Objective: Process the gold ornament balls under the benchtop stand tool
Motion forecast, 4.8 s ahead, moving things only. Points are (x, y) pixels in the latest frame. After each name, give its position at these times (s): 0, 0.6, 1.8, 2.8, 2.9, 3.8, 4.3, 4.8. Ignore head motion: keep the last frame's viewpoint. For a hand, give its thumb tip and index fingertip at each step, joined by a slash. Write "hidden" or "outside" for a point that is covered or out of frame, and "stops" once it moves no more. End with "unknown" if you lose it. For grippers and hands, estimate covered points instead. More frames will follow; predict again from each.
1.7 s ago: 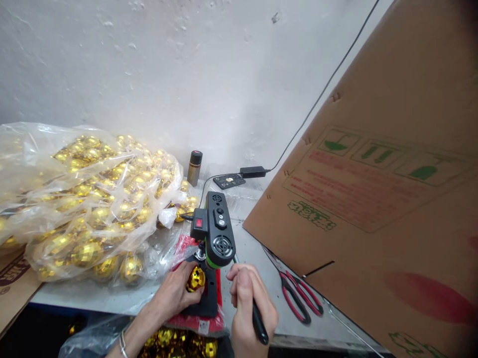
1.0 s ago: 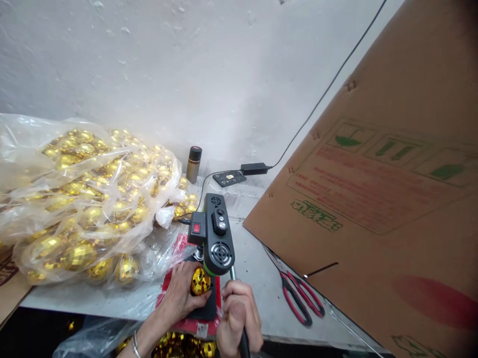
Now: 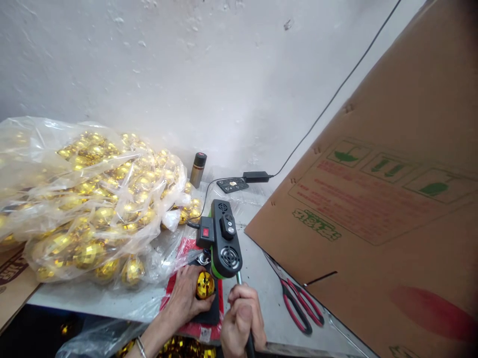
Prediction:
black-handled drill press lever: (248, 338) (234, 334) (256, 334) (267, 332) (266, 332) (248, 335) (247, 337) (231, 328)
left hand: (205, 295)/(207, 275) (206, 292)/(206, 273) (175, 232)/(177, 222) (203, 292)/(203, 269) (205, 292)/(205, 271) (203, 296)/(205, 274) stops
right hand: (247, 303)/(228, 318) (236, 303)/(222, 313) (248, 290)/(229, 307) (253, 282)/(237, 302) (252, 285)/(236, 302) (240, 304)/(225, 316) (240, 303)/(225, 315) (229, 308)/(216, 313)

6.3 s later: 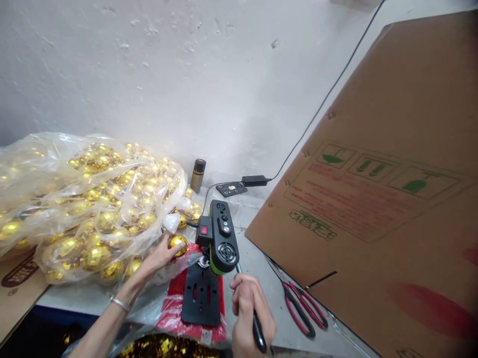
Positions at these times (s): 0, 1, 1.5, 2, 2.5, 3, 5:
gold faceted ornament ball: (178, 246) (201, 283) (204, 287) (205, 288) (205, 290) (206, 290) hidden
black-handled drill press lever: (255, 327) (259, 324) (257, 328) (246, 328) (246, 327) (246, 330) hidden
left hand: (183, 241)/(180, 237) (202, 293)/(204, 269) (209, 298)/(207, 280) (208, 300)/(208, 282) (209, 301)/(207, 281) (208, 302)/(209, 279) (189, 250)/(186, 239)
right hand: (244, 282)/(229, 303) (246, 279)/(230, 295) (245, 285)/(230, 305) (240, 299)/(225, 314) stops

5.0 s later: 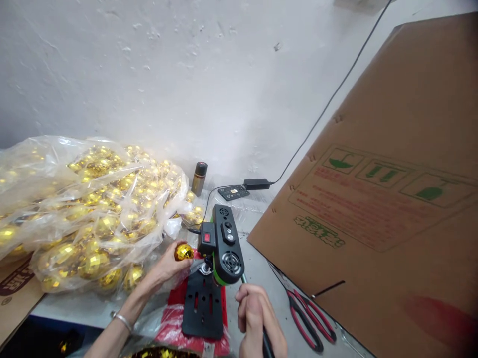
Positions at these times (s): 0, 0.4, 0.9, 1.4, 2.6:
gold faceted ornament ball: (184, 254) (180, 279) (192, 283) (204, 300) (205, 298)
black-handled drill press lever: hidden (269, 336) (269, 338) (267, 343) (253, 349)
left hand: (190, 256)/(187, 244) (180, 261)/(185, 269) (201, 282)/(194, 274) (206, 310)/(203, 284) (206, 310)/(207, 288)

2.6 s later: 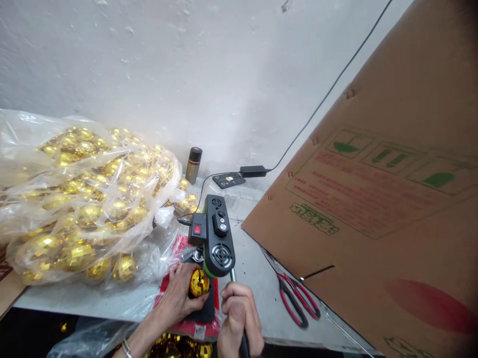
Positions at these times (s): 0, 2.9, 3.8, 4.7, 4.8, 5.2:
gold faceted ornament ball: hidden hidden (171, 274) (198, 282) stops
black-handled drill press lever: (243, 338) (247, 331) (254, 333) (258, 338) (257, 337) (242, 342)
right hand: (237, 301)/(220, 318) (239, 290)/(220, 307) (244, 283)/(227, 305) (246, 286)/(226, 302) (245, 287)/(225, 301) (236, 300)/(219, 314)

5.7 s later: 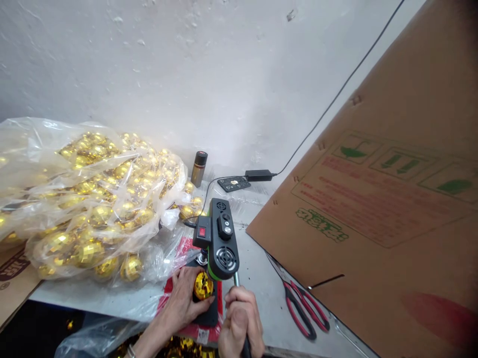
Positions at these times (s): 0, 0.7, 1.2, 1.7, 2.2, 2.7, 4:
gold faceted ornament ball: hidden (176, 221) (176, 221) (176, 221) (177, 220) (178, 255) (201, 286)
black-handled drill press lever: (245, 340) (244, 338) (234, 339) (263, 328) (249, 336) (262, 327) (246, 343)
left hand: (206, 296)/(206, 276) (207, 297)/(206, 275) (207, 296)/(206, 274) (199, 310)/(201, 279) (189, 219)/(187, 214) (184, 245)/(184, 244) (204, 296)/(205, 274)
right hand: (237, 305)/(222, 321) (238, 305)/(222, 321) (232, 307)/(217, 316) (251, 283)/(234, 299) (243, 294)/(222, 310) (250, 279)/(232, 303) (239, 304)/(220, 317)

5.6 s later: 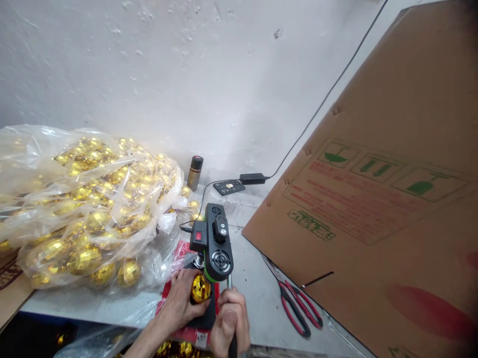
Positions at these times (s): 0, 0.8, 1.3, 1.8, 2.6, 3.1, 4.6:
gold faceted ornament ball: (200, 288) (155, 326) hidden hidden hidden hidden hidden
gold faceted ornament ball: hidden hidden hidden (173, 258) (189, 282) (193, 284) (197, 290)
black-handled drill press lever: (233, 336) hidden hidden hidden (256, 332) (254, 339) (256, 339)
left hand: (204, 301)/(201, 285) (175, 261)/(177, 246) unknown

